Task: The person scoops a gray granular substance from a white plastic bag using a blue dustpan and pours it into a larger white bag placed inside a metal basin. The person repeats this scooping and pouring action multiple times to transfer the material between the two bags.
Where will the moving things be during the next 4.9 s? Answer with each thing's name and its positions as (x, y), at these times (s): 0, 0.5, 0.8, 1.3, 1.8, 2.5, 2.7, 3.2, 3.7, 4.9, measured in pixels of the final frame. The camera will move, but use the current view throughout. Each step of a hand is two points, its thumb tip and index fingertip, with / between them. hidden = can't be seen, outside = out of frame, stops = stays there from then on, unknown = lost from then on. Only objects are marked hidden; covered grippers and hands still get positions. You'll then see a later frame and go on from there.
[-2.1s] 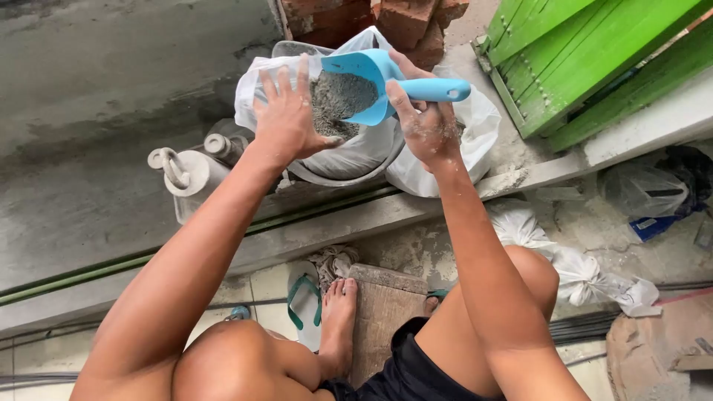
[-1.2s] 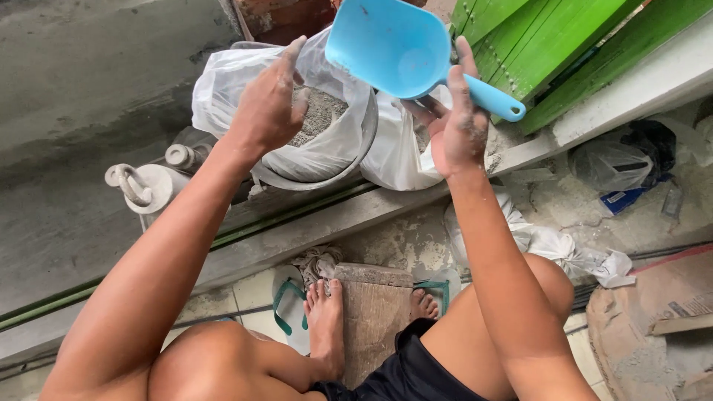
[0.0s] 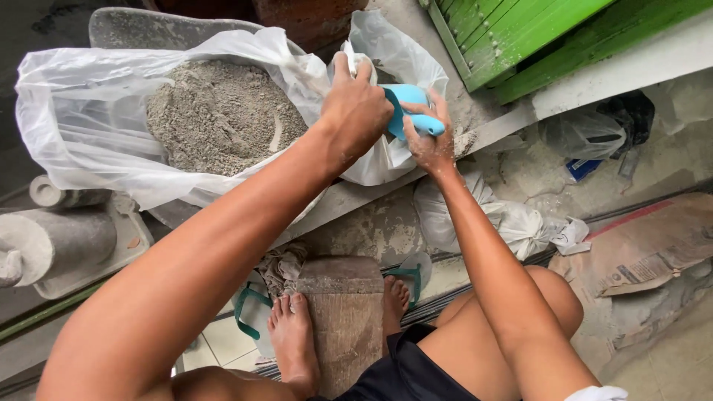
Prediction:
blue plastic scoop: (408, 111) (408, 120) (386, 137) (388, 154) (406, 140) (493, 95) (483, 90) (335, 157) (272, 136) (260, 154)
larger white plastic bag: (189, 117) (189, 117) (189, 117) (189, 117) (189, 117) (189, 117) (189, 117) (211, 154) (204, 152) (208, 138)
smaller white plastic bag: (390, 89) (392, 126) (395, 118) (397, 120) (400, 114) (397, 188) stops
left hand: (376, 114)/(362, 126) (336, 202)/(340, 207) (340, 195)/(342, 202) (341, 200)/(345, 208) (352, 198)/(355, 196) (342, 147)/(364, 97) (250, 64)/outside (137, 109)/(116, 118) (93, 34)/(101, 77) (49, 34)/(44, 17)
right hand: (407, 118)/(401, 105) (410, 125)/(400, 108) (392, 139)/(383, 122) (392, 148)/(384, 130) (436, 142)/(425, 126) (555, 121)/(545, 91) (564, 127)/(538, 86) (419, 169)/(382, 117) (327, 138)/(311, 98) (309, 190)/(283, 165)

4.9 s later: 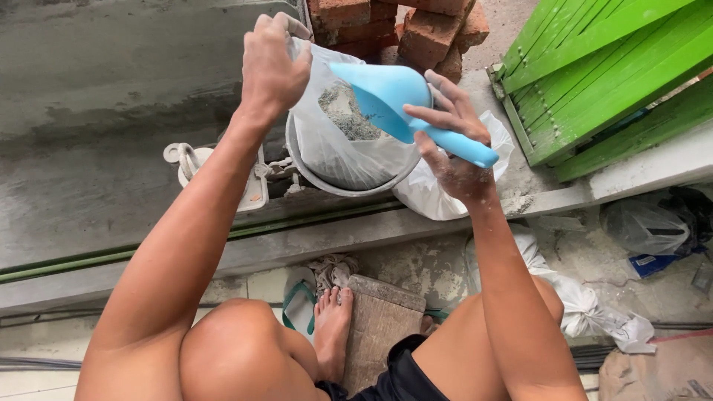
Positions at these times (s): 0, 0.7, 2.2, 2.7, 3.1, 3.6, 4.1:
blue plastic scoop: (399, 102) (548, 128) (485, 148) (459, 150) (476, 146) (454, 149) (461, 154)
larger white plastic bag: (345, 123) (334, 106) stops
smaller white plastic bag: (446, 178) (446, 178) (472, 135) (469, 131) (467, 136) (474, 142) (474, 144)
left hand: (303, 45)/(305, 38) (456, 176)/(488, 156) (431, 176)/(434, 168) (427, 179)/(435, 167) stops
right hand: (417, 133)/(409, 111) (598, 145)/(593, 127) (482, 164)/(473, 150) (447, 161)/(442, 152) (480, 148)/(476, 135) (446, 158)/(441, 145) (469, 147)/(464, 136)

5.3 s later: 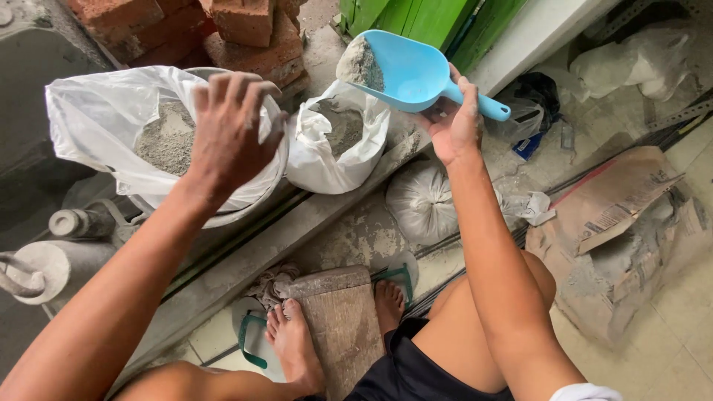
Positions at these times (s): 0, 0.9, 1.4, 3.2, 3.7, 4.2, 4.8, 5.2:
blue plastic scoop: (410, 76) (219, 120) (184, 127) (409, 86) (394, 88) (378, 90) (351, 115) (335, 130)
larger white plastic bag: (162, 134) (182, 157) (178, 151) hidden hidden (194, 134) stops
left hand: (285, 114)/(273, 91) (87, 95)/(92, 118) (74, 79)/(88, 97) unknown
right hand: (463, 82)/(445, 67) (261, 102)/(242, 83) (215, 143)/(185, 123) (451, 74)/(439, 63) (427, 74)/(418, 60) (410, 77)/(413, 58) (357, 132)/(344, 117) (336, 143)/(325, 127)

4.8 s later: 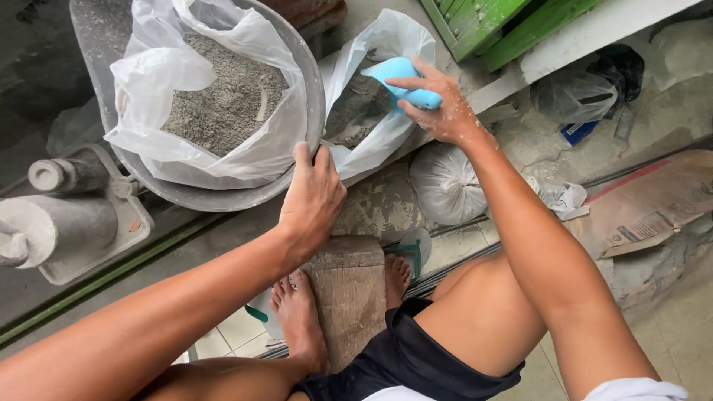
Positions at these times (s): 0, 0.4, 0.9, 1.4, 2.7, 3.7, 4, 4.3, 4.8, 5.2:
blue plastic scoop: (399, 80) (374, 94) (377, 107) (361, 100) (403, 102) (362, 45) (312, 64) (282, 75) (292, 62) (277, 69)
larger white plastic bag: (212, 95) (212, 95) (212, 95) (212, 95) (212, 95) (227, 96) (208, 103) (198, 112) (209, 104) (189, 116)
smaller white plastic bag: (370, 98) (365, 105) (366, 102) (368, 96) (379, 106) (362, 241) stops
left hand: (329, 194)/(316, 194) (337, 217)/(338, 212) (340, 206)/(341, 204) (334, 209)/(339, 202) (333, 194)/(345, 179) (193, 115)/(107, 76) (115, 85)/(110, 112) (102, 58)/(100, 90) (180, 119)/(128, 67) outside/(52, 75)
right hand: (402, 103)/(390, 82) (373, 111)/(362, 87) (383, 107)/(375, 90) (364, 104)/(355, 94) (454, 107)/(436, 95) (466, 89)/(424, 30) (408, 89)/(379, 29) (359, 89)/(337, 33) (368, 75)/(347, 27) (348, 80)/(326, 31)

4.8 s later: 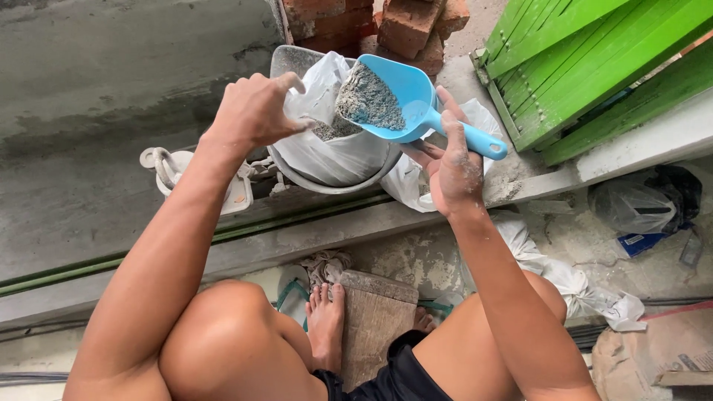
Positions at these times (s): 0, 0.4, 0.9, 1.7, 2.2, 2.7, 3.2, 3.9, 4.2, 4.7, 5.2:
blue plastic scoop: (401, 102) (392, 103) (360, 111) (368, 94) (435, 64) (487, 78) (522, 88) (525, 81) (522, 82) (524, 90) (478, 145)
larger white plastic bag: (332, 125) (322, 125) (324, 125) (326, 121) (348, 123) (335, 120) (343, 121) (346, 108) (345, 109) (335, 116) (327, 111)
left hand: (314, 127)/(297, 91) (268, 37)/(266, 82) (269, 23)/(277, 30) (278, 44)/(271, 49) (356, 91)/(344, 87) (388, 115)/(370, 107) (397, 59)/(375, 88) outside/(367, 9) (356, 10)/(342, 33) (331, 54)/(308, 56) (433, 187)/(450, 162)
right hand: (450, 117)/(441, 91) (437, 115)/(428, 89) (380, 140)/(378, 108) (393, 150)/(380, 126) (478, 108)/(493, 72) (538, 113)/(547, 90) (576, 131)/(586, 109) (580, 123)/(587, 102) (582, 121)/(589, 102) (580, 127)/(586, 106) (483, 158)/(484, 139)

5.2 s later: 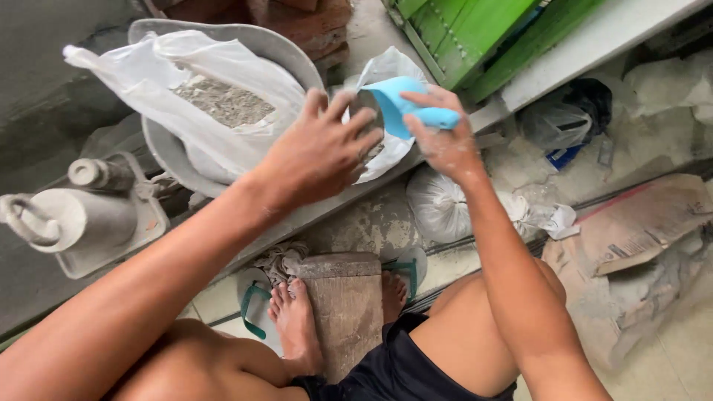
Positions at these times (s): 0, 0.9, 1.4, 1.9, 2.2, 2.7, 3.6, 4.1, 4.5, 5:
blue plastic scoop: (401, 105) (391, 119) (388, 128) (382, 120) (378, 117) (372, 110) (432, 86) (402, 55) (285, 59) (296, 90)
larger white plastic bag: (212, 106) (212, 106) (212, 106) (212, 106) (212, 106) (212, 106) (212, 106) (212, 106) (221, 120) (212, 140)
smaller white plastic bag: (379, 117) (371, 112) (371, 108) (371, 109) (369, 106) (370, 105) (351, 156) stops
left hand: (363, 164)/(374, 133) (333, 188)/(336, 196) (343, 187)/(343, 188) (345, 187)/(341, 187) (343, 183)/(341, 183) (344, 178)/(343, 178) (328, 154)/(347, 135) (202, 42)/outside (140, 97)/(108, 113) (111, 54)/(132, 68)
right hand: (409, 118)/(405, 97) (385, 134)/(382, 124) (401, 126)/(397, 115) (395, 112)/(393, 99) (385, 111)/(387, 98) (383, 100)/(381, 89) (486, 94)/(470, 89) (487, 84)/(442, 64) (386, 76)/(330, 66) (370, 108)/(342, 96)

